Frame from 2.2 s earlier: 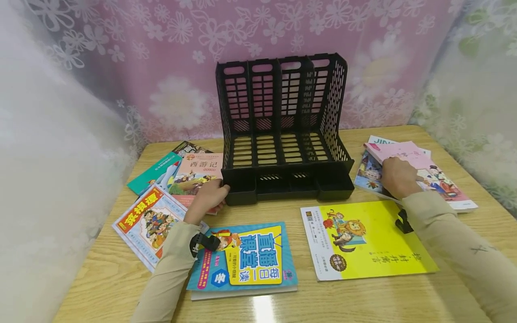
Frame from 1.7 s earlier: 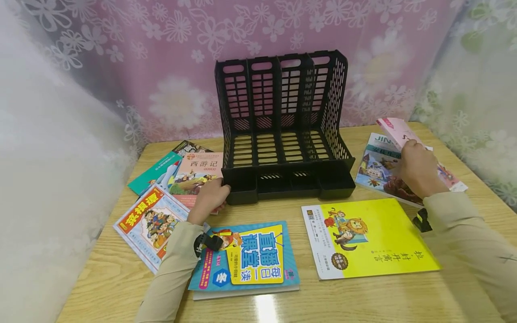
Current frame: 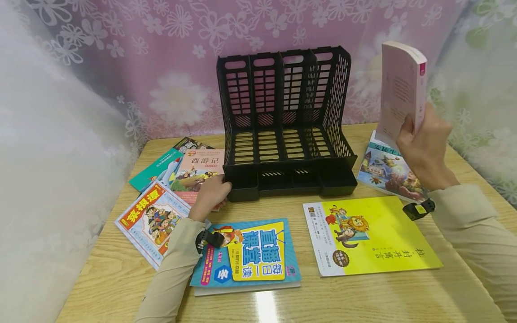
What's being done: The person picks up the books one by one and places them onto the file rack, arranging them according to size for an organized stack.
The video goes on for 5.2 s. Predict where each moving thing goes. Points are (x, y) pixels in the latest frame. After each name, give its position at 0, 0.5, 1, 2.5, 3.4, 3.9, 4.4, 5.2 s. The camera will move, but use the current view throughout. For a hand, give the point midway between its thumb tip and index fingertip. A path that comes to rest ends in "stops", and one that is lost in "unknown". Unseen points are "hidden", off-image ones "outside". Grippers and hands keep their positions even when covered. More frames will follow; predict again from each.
pink book: (401, 97) (399, 89) (385, 82) (336, 95) (332, 103) stops
right hand: (410, 106) (409, 94) (389, 86) (344, 95) (339, 106) (340, 122) (340, 116) (344, 131)

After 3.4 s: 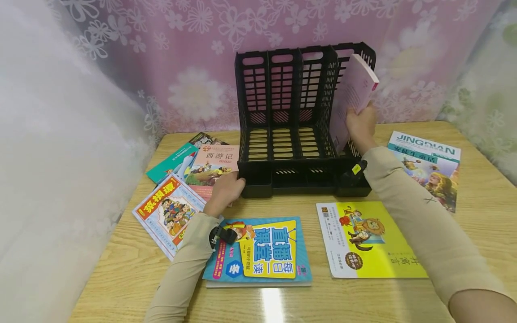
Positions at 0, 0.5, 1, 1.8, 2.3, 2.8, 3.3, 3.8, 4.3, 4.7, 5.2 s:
yellow book: (378, 240) (378, 240) (378, 240) (378, 240) (378, 240) (378, 240) (378, 240) (382, 240) (385, 239) (387, 234) (392, 188)
right hand: (358, 105) (359, 121) (360, 115) (364, 131) (368, 137) (364, 148) (360, 203) (376, 224) (379, 219) (380, 209) (397, 184)

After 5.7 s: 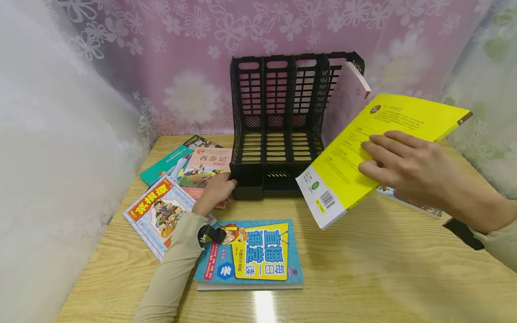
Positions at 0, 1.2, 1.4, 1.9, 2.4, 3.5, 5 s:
yellow book: (376, 153) (341, 92) (335, 94) (327, 99) (318, 108) (313, 111) (314, 112)
right hand: (377, 163) (340, 102) (337, 100) (329, 103) (322, 113) (320, 121) (346, 92)

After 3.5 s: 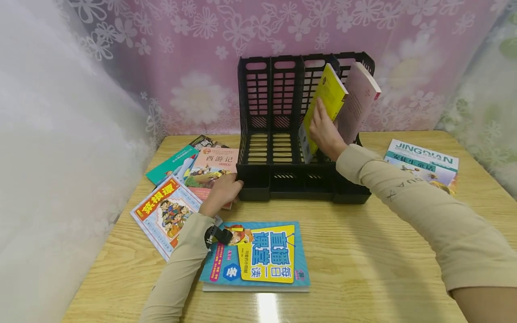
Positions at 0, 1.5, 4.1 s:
teal and white storybook: (421, 165) (421, 165) (433, 175)
right hand: (328, 121) (356, 91) (398, 177)

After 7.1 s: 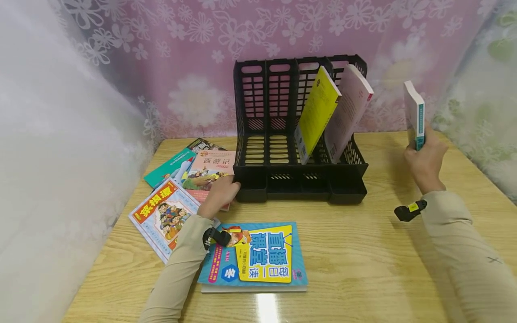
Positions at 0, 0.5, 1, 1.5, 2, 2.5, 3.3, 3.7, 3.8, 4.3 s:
teal and white storybook: (414, 119) (412, 130) (416, 125) (418, 117) (418, 121) (403, 112) (381, 99) (375, 99) (373, 99) (364, 96)
right hand: (420, 132) (420, 130) (423, 124) stops

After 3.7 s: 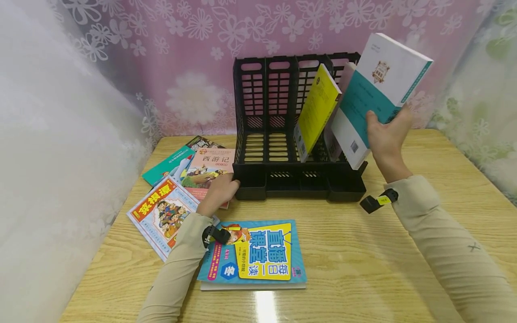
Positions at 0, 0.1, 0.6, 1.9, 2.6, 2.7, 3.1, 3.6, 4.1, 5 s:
pink book: (337, 109) (337, 109) (337, 109) (337, 109) (337, 109) (337, 109) (363, 87) (364, 81) (365, 84) (366, 89)
teal and white storybook: (376, 97) (373, 97) (364, 95) (346, 101) (343, 107) (342, 107) (342, 110) (344, 111) stops
right hand: (381, 96) (379, 95) (371, 91) (352, 101) (349, 107) (349, 106) (355, 101) (360, 102) (366, 107) (362, 159)

